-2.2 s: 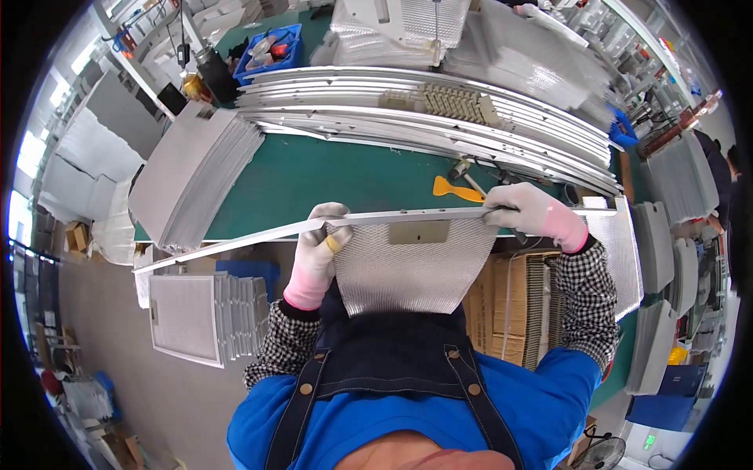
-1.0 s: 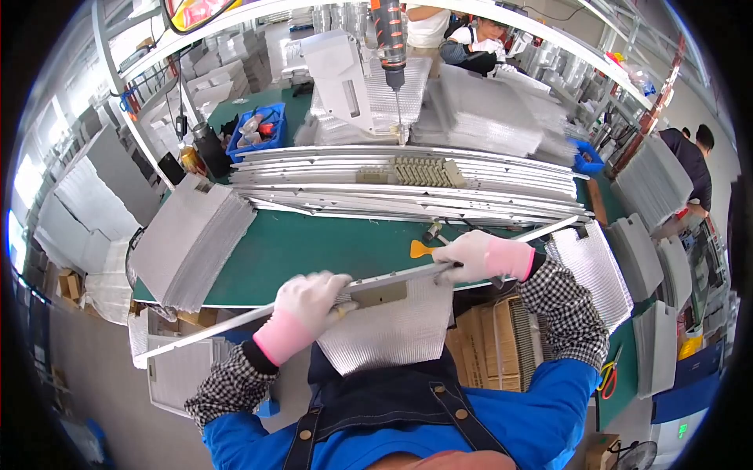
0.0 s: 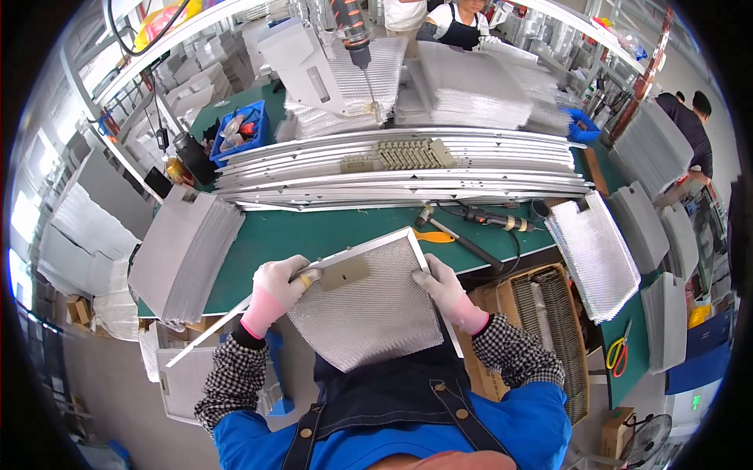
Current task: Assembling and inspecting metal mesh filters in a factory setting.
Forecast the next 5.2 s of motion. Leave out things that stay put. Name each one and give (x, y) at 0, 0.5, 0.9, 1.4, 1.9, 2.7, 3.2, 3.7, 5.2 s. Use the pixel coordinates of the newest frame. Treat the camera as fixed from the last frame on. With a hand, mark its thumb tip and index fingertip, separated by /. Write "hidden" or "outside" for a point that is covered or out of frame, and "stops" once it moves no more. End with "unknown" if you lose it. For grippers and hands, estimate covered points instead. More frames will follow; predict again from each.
metal mesh filter with aluminum frame: (367, 301) (367, 300) (365, 300) (377, 251) (396, 241) (375, 250) (381, 249) (397, 246) (364, 328)
left hand: (319, 273)/(307, 271) (319, 273)/(308, 271) (315, 273)/(305, 268) (287, 192)/(279, 191) (302, 180)/(301, 183) (297, 257)/(304, 256) (308, 284)/(314, 288) (316, 307)/(321, 307) (322, 290)/(318, 279)
right hand: (413, 274)/(410, 267) (409, 261)/(410, 256) (412, 290)/(412, 280) (451, 250)/(442, 237) (472, 241)/(461, 227) (450, 248)/(440, 235) (454, 247)/(444, 239) (471, 248)/(460, 243) (385, 278)/(387, 269)

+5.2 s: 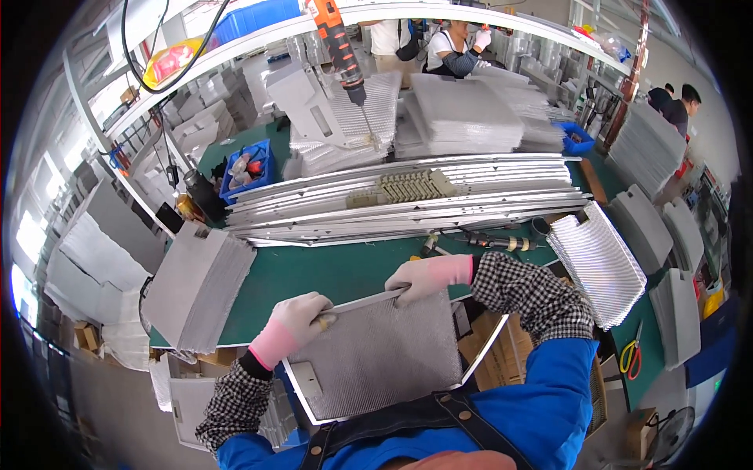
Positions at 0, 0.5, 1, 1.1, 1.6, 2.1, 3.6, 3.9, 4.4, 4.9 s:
metal mesh filter with aluminum frame: (376, 355) (373, 358) (386, 358) (381, 357) (382, 364) (375, 359) (361, 366) (361, 361) (378, 350) (384, 357)
left hand: (334, 320)/(330, 310) (348, 322)/(345, 313) (357, 316)/(357, 306) (367, 313)/(366, 304) (391, 319)/(388, 312) (379, 304)/(372, 304) (351, 315)/(346, 311) (350, 314)/(345, 310) (393, 307)/(395, 295) (434, 317)/(433, 310)
right hand: (394, 306)/(396, 298) (367, 311)/(367, 305) (408, 308)/(409, 297) (409, 305)/(409, 296) (403, 306)/(402, 306) (437, 265)/(440, 261) (442, 274)/(426, 261) (391, 275)/(395, 263) (432, 297)/(430, 295) (450, 312)/(447, 323)

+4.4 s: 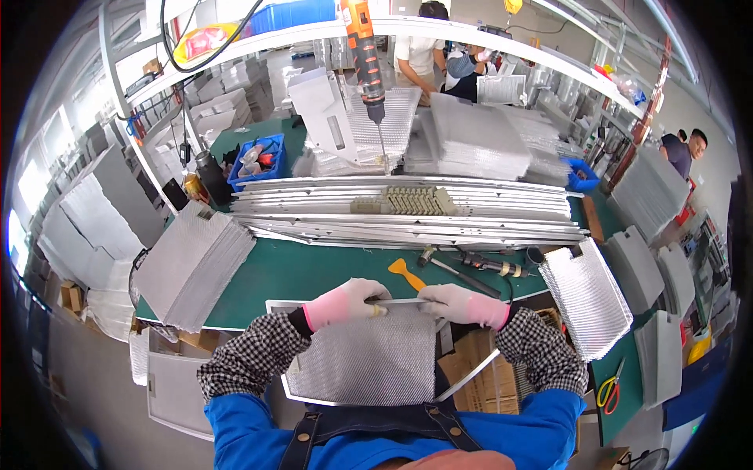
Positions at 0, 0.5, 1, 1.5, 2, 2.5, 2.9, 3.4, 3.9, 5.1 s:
metal mesh filter with aluminum frame: (362, 352) (368, 359) (361, 368) (323, 352) (360, 260) (380, 322) (357, 325) (353, 326) (380, 333) (401, 339)
left hand: (383, 313)/(386, 302) (421, 327)/(421, 321) (411, 338)/(408, 325) (301, 301)/(295, 275) (276, 243)/(284, 244) (306, 296)/(314, 298) (343, 252)/(346, 229) (343, 273)/(340, 262) (347, 290)/(341, 281) (380, 291)/(360, 265)
right hand: (421, 307)/(420, 307) (437, 324)/(432, 335) (426, 332)/(418, 326) (397, 375)/(395, 355) (435, 246)/(433, 234) (417, 259)/(420, 252) (360, 258)/(361, 255) (357, 266)/(360, 264) (406, 283)/(410, 275) (409, 300)/(393, 290)

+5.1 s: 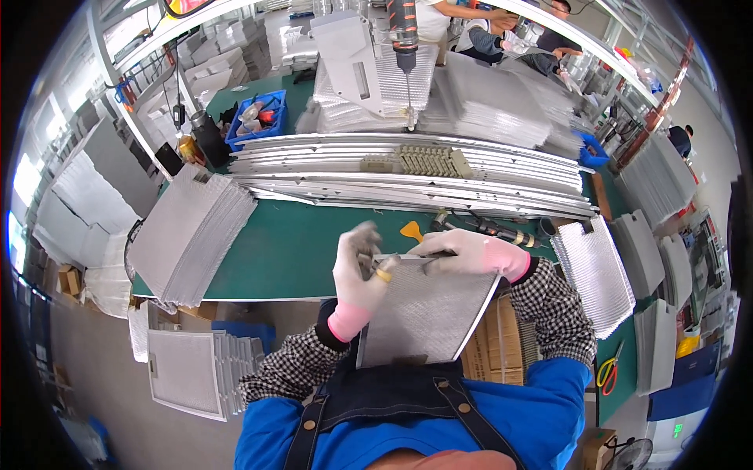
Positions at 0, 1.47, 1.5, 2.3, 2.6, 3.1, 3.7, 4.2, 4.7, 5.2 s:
metal mesh filter with aluminum frame: (421, 310) (407, 302) (407, 302) (404, 305) (374, 287) (366, 293) (374, 301) (379, 302) (375, 300) (372, 296)
yellow plastic scraper: (413, 231) (413, 231) (413, 231) (413, 231) (413, 231) (421, 225) (329, 249) (362, 249) (396, 234) (410, 238)
left hand: (400, 259)/(379, 230) (342, 242)/(346, 234) (342, 242)/(346, 233) (341, 255)/(343, 241) (304, 253)/(304, 243) (299, 240)/(300, 236) (307, 244)/(307, 239) (315, 248)/(315, 241) (308, 249)/(306, 242) (301, 260)/(300, 250)
right hand: (430, 269)/(412, 257) (423, 245)/(425, 237) (422, 245)/(425, 237) (414, 254)/(421, 241) (460, 207)/(462, 204) (437, 237)/(442, 230) (366, 252)/(339, 238) (400, 253)/(372, 237) (429, 245)/(409, 232) (413, 228)/(408, 211)

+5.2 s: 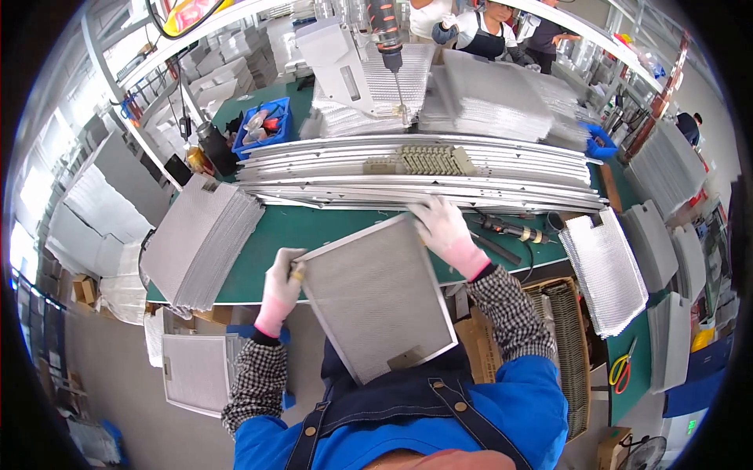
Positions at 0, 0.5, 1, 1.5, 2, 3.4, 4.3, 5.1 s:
metal mesh filter with aluminum frame: (374, 296) (417, 302) (330, 224) (316, 219) (315, 215) (307, 224) (310, 224) (303, 221)
yellow plastic scraper: (412, 236) (423, 239) (435, 243) stops
black-handled hammer: (489, 244) (489, 244) (489, 244) (477, 238) (466, 221) (421, 242) (455, 245) (455, 245)
orange electric screwdriver with gray screw feeder: (362, 45) (362, 45) (362, 45) (362, 45) (362, 45) (362, 45) (363, 46) (360, 94)
left hand: (303, 262)/(302, 253) (366, 259)/(369, 255) (368, 203)/(369, 189) (385, 205)/(350, 193) (407, 204)/(381, 181) (408, 198)/(380, 185) (406, 203)/(386, 194) (409, 197)/(400, 177)
right hand: (414, 228)/(408, 211) (402, 246)/(376, 222) (384, 220)/(391, 215) (455, 231)/(457, 229) (453, 214)/(453, 207) (433, 203)/(426, 218) (371, 5)/outside (352, 17)/(354, 17)

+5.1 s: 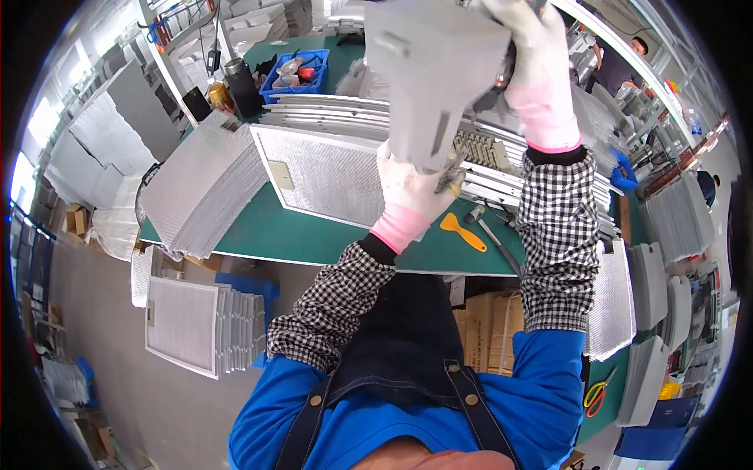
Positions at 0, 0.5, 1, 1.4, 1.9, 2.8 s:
metal mesh filter with aluminum frame: (335, 180) (341, 175) (339, 177) (347, 204) (353, 249) (405, 270)
orange electric screwdriver with gray screw feeder: (453, 65) (531, 110) (540, 126) (499, 84) (428, 124) (398, 133)
left hand: (451, 180)/(448, 158) (454, 194)/(451, 182) (459, 186)/(452, 173) (366, 210)/(326, 174) (255, 213)/(264, 205) (401, 241)/(407, 214)
right hand: outside (468, 50)/(463, 27) (488, 48)/(487, 35) (572, 57)/(550, 44) (492, 7)/(483, 4) (431, 46)/(430, 49)

